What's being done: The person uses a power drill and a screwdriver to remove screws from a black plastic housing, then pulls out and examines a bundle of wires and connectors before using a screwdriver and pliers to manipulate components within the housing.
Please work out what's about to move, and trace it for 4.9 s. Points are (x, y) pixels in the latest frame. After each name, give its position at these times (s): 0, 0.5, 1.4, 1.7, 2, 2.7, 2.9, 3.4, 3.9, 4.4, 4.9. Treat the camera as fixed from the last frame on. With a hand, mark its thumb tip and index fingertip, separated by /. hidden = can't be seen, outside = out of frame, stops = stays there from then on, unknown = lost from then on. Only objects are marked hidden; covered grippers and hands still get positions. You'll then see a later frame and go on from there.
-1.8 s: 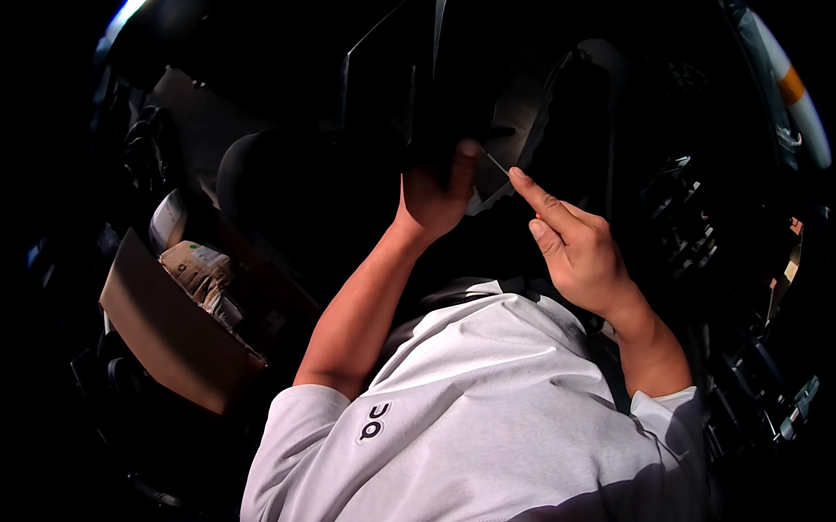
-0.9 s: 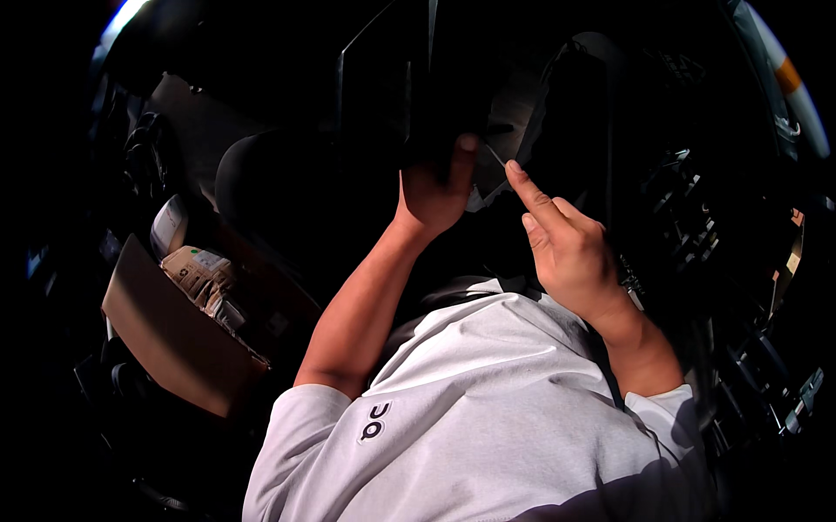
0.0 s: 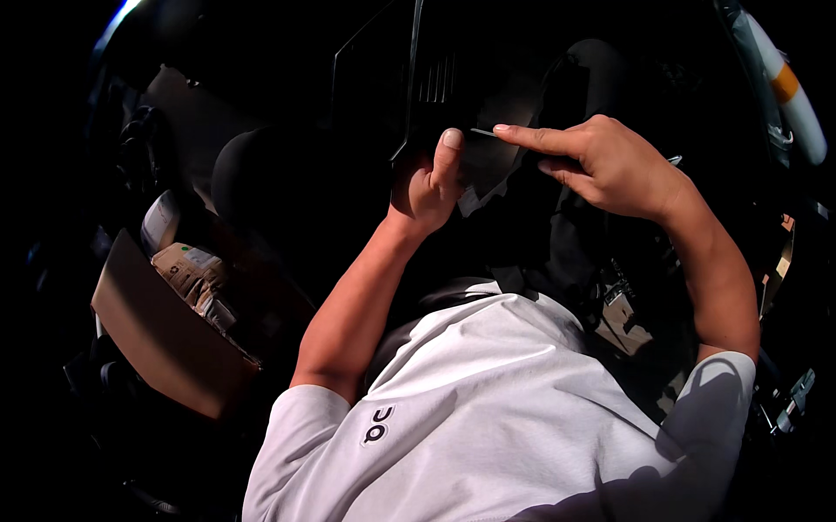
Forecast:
orange-handled screwdriver: (494, 133) (504, 134) (550, 162) (518, 97) (490, 100) (417, 115) (425, 109) (439, 121) (433, 124) (464, 129) (523, 118)
black plastic charger housing: (411, 78) (424, 86) (414, 77) (390, 76) (332, 80) (286, 110) (304, 105) (327, 122) (342, 112) (378, 99) (422, 92)
left hand: (454, 127)/(466, 171) (470, 132)/(472, 184) (461, 113)/(475, 161) (480, 123)/(464, 158) (350, 127)/(401, 165) (286, 167)/(346, 162) (304, 152)/(372, 164) (299, 191)/(393, 161) (320, 170)/(400, 166) (357, 149)/(424, 162) (459, 149)/(475, 197)
right hand: (548, 164)/(501, 136) (566, 149)/(511, 131) (550, 182)/(534, 133) (508, 104)/(507, 142) (434, 118)/(429, 145) (436, 122)/(439, 111) (444, 115)/(474, 105) (465, 118)/(490, 87) (458, 113)/(481, 85) (474, 114)/(506, 98) (537, 121)/(567, 117)

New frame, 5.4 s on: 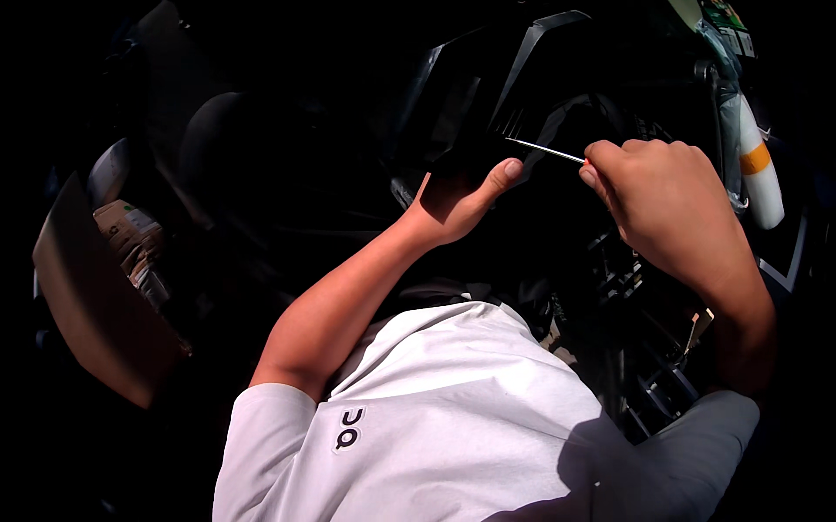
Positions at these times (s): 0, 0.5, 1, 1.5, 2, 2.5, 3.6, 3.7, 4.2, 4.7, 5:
orange-handled screwdriver: (575, 159) (552, 160) (538, 157) (541, 156) (561, 114) (480, 116) (600, 122) (609, 129) (660, 117) (715, 94) (716, 97)
black plastic charger housing: (483, 104) (477, 110) (465, 115) (475, 111) (486, 86) (543, 47) (519, 48) (523, 41) (597, 10) (660, 0) (660, 3)
cable with colored wires and connectors: hidden hidden hidden hidden hidden hidden (458, 120) (458, 126) (505, 85) (522, 67) (516, 71)
left hand: (524, 169)/(484, 208) (520, 176)/(490, 208) (507, 182)/(484, 204) (512, 184)/(485, 208) (534, 170)/(508, 173) (522, 166)/(510, 154) (499, 119)/(483, 130) (500, 124)/(482, 134) (504, 157)/(491, 140) (498, 177)/(489, 154) (496, 189)/(486, 162)
right hand: (590, 169)/(617, 176) (570, 167)/(596, 178) (560, 160)/(584, 169) (558, 158)/(571, 168) (544, 160)/(564, 104) (490, 140)/(522, 119) (546, 108)/(546, 131) (554, 112)/(549, 135) (614, 84)/(598, 86) (688, 50)/(678, 52) (686, 55)/(676, 65)

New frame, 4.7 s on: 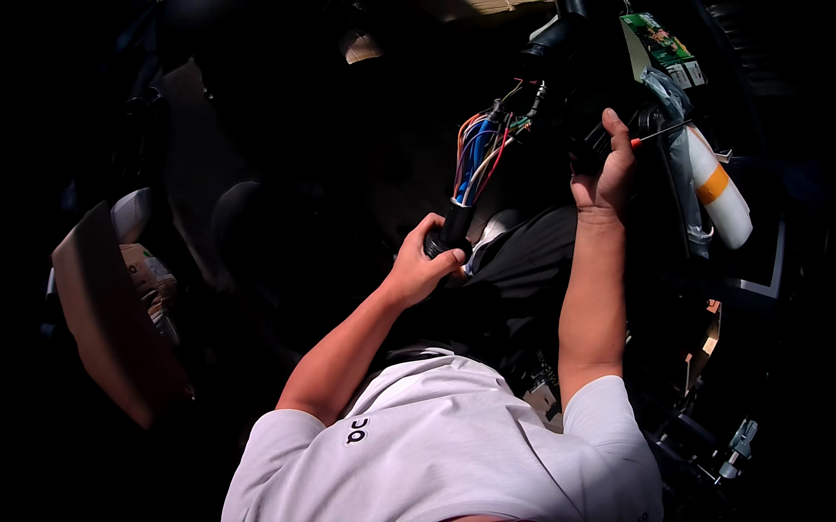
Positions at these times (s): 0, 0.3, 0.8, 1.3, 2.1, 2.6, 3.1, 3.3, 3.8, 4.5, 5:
orange-handled screwdriver: (639, 141) (641, 144) (613, 184) hidden hidden (651, 247) (638, 252) (641, 254) (634, 259) (601, 291) (612, 296)
black plastic charger housing: (581, 72) (582, 74) (573, 115) (607, 147) (631, 175) (608, 179) (599, 195) (606, 193) (594, 193) (567, 220) (573, 221)
cable with colored wires and connectors: (477, 159) (471, 164) (482, 200) (513, 208) (554, 299) (542, 268) (563, 291) (560, 286) (538, 283) (524, 283) (475, 255)
left hand: (462, 252)/(457, 234) (459, 262)/(454, 241) (466, 293)/(461, 263) (520, 274)/(504, 247) (548, 357)/(559, 272) (550, 224)/(568, 239) (581, 253)/(582, 264) (573, 242)/(580, 252) (561, 224)/(568, 248) (505, 332)/(504, 226) (490, 255)/(482, 218)
right hand: (609, 110)/(603, 115) (609, 115)/(603, 127) (598, 165)/(578, 167) (623, 208)/(590, 201) (640, 239)/(619, 236) (638, 237)/(615, 226) (626, 243)/(609, 233) (628, 241)/(611, 237) (618, 248)/(599, 244) (576, 279)/(569, 286) (575, 288)/(560, 283)

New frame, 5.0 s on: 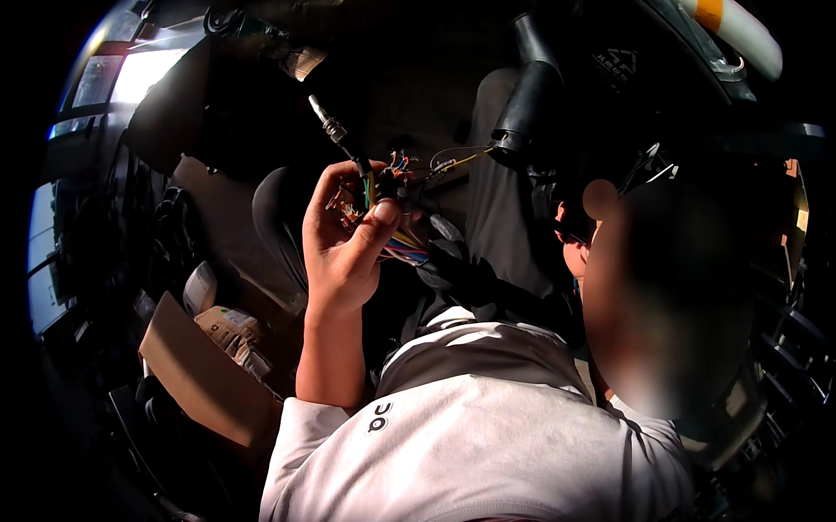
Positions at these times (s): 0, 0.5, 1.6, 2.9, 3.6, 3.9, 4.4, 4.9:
orange-handled screwdriver: (647, 184) (698, 199) (712, 227) (668, 226) (644, 204) (644, 203) (650, 204) (693, 202)
black plastic charger housing: (555, 111) (590, 114) (639, 119) (616, 132) (585, 119) (583, 107) (600, 99) (643, 89)
cable with colored wires and connectors: (383, 209) (395, 202) (427, 179) (410, 178) (405, 182) (401, 181) (407, 168) (414, 156)
left hand: (394, 202)/(380, 168) (418, 218)/(410, 129) (470, 117)/(463, 110) (460, 117)/(438, 122) (457, 126)/(448, 130) (442, 111)/(433, 120) (451, 76)/(448, 83) (420, 62)/(423, 64)
right hand: (594, 189)/(576, 189) (662, 201)/(613, 182) (686, 219)/(646, 201) (645, 212)/(614, 205) (615, 182)/(591, 192) (623, 183)/(589, 177) (628, 183)/(591, 177) (677, 172)/(642, 164)

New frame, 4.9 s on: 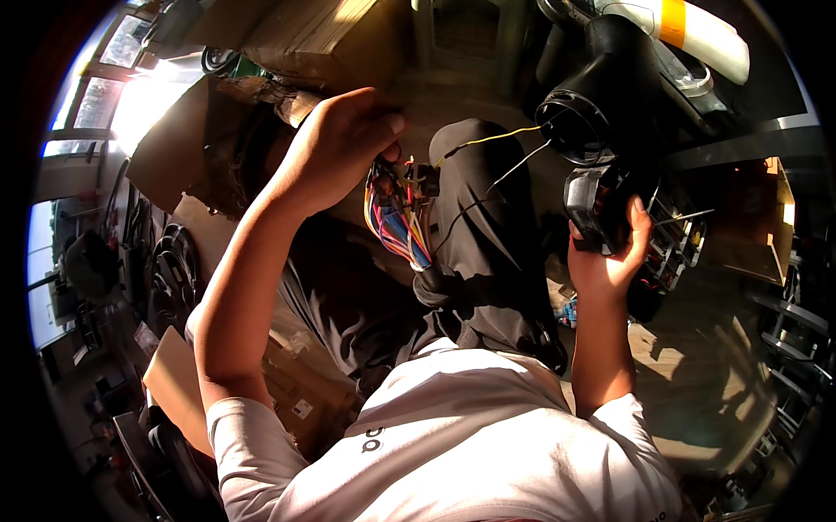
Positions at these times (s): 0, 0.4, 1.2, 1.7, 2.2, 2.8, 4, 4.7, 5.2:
orange-handled screwdriver: (658, 223) (671, 255) (628, 226) (656, 277) (620, 255) (616, 247) (560, 267) (559, 272) (561, 274)
black plastic charger housing: (604, 124) (623, 153) (578, 149) (609, 174) (571, 186) (559, 183) (563, 172) stops
cable with colored wires and connectors: (398, 209) (414, 221) (397, 254) (392, 223) (390, 210) (393, 180) (406, 166) (399, 167) (397, 165)
left hand: (398, 124)/(402, 123) (433, 152)/(423, 127) (393, 189)/(389, 168) (397, 159)/(397, 153) (404, 147)/(403, 141) (488, 221)/(495, 199) (469, 194)/(471, 186) (465, 199)/(465, 190) (463, 200)/(464, 189)
right hand: (641, 198)/(607, 195) (651, 232)/(623, 221) (600, 195)/(591, 200) (632, 252)/(618, 241) (599, 235)/(581, 236) (593, 228)/(571, 234) (606, 209)/(575, 217) (604, 213)/(574, 216) (602, 216)/(573, 221)

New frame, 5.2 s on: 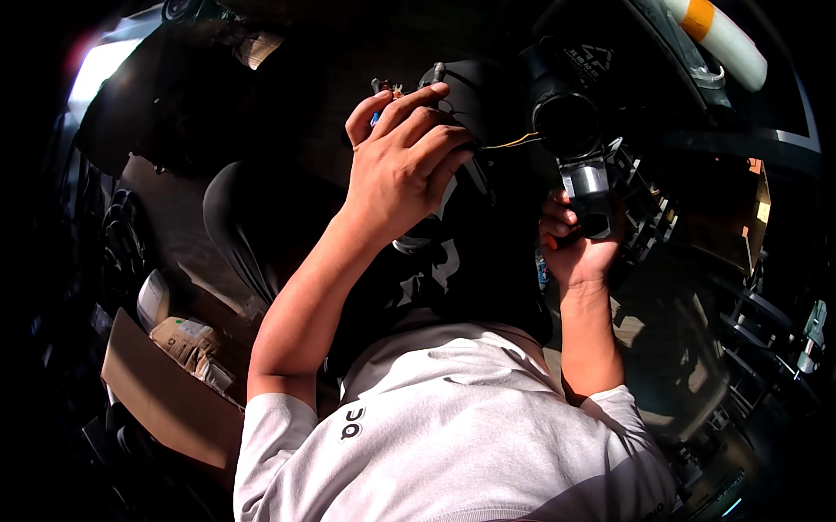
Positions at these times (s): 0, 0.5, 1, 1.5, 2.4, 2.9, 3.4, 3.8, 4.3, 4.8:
orange-handled screwdriver: (556, 241) (601, 233) (529, 251) (514, 248) (483, 270) (466, 279) (463, 281) (459, 282) (463, 276) (470, 270)
black plastic charger housing: (572, 134) (558, 115) (479, 87) (477, 87) (464, 103) (468, 119) (461, 125) (467, 123) (470, 123) (473, 113)
cable with colored wires and connectors: (384, 103) (373, 108) (364, 110) (361, 105) (362, 106) (357, 106) (356, 106) (357, 103) (360, 98) (382, 97)
left hand: (461, 150)/(464, 137) (432, 154)/(438, 140) (425, 159)/(429, 147) (421, 152)/(427, 142) (409, 162)/(416, 147) (407, 166)/(415, 151) (406, 169)/(415, 155) (406, 164)/(416, 150) (410, 153)/(421, 136) (406, 151)/(429, 122)
right hand: (604, 186)/(576, 186) (553, 207)/(549, 226) (497, 218)/(521, 219) (484, 218)/(522, 198) (454, 244)/(487, 231) (442, 262)/(467, 225) (440, 264)/(468, 221) (437, 265)/(466, 221) (438, 254)/(461, 245) (444, 252)/(466, 228)

